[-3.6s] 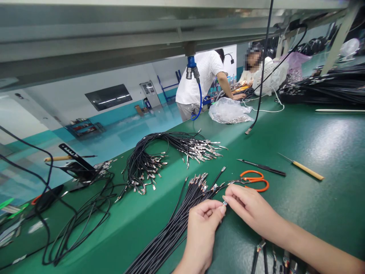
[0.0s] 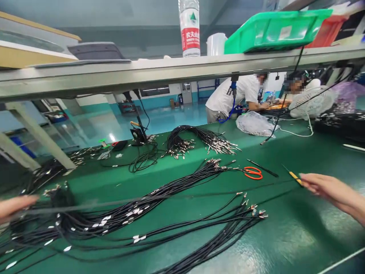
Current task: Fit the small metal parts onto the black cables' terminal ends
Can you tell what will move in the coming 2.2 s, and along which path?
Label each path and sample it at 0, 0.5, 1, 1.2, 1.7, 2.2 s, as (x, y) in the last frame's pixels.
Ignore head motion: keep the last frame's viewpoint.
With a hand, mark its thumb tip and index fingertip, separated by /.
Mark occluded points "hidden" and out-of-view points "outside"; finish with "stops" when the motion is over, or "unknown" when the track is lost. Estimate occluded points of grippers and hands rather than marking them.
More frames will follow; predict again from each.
black cable with metal terminal: (165, 197) (201, 221) (224, 198) (237, 185) (245, 185) (244, 184)
right hand: (301, 171)/(304, 183) (243, 193)/(252, 201) (244, 179)/(252, 188) (244, 175)/(251, 183) (246, 179)/(252, 187) (245, 178)/(252, 188)

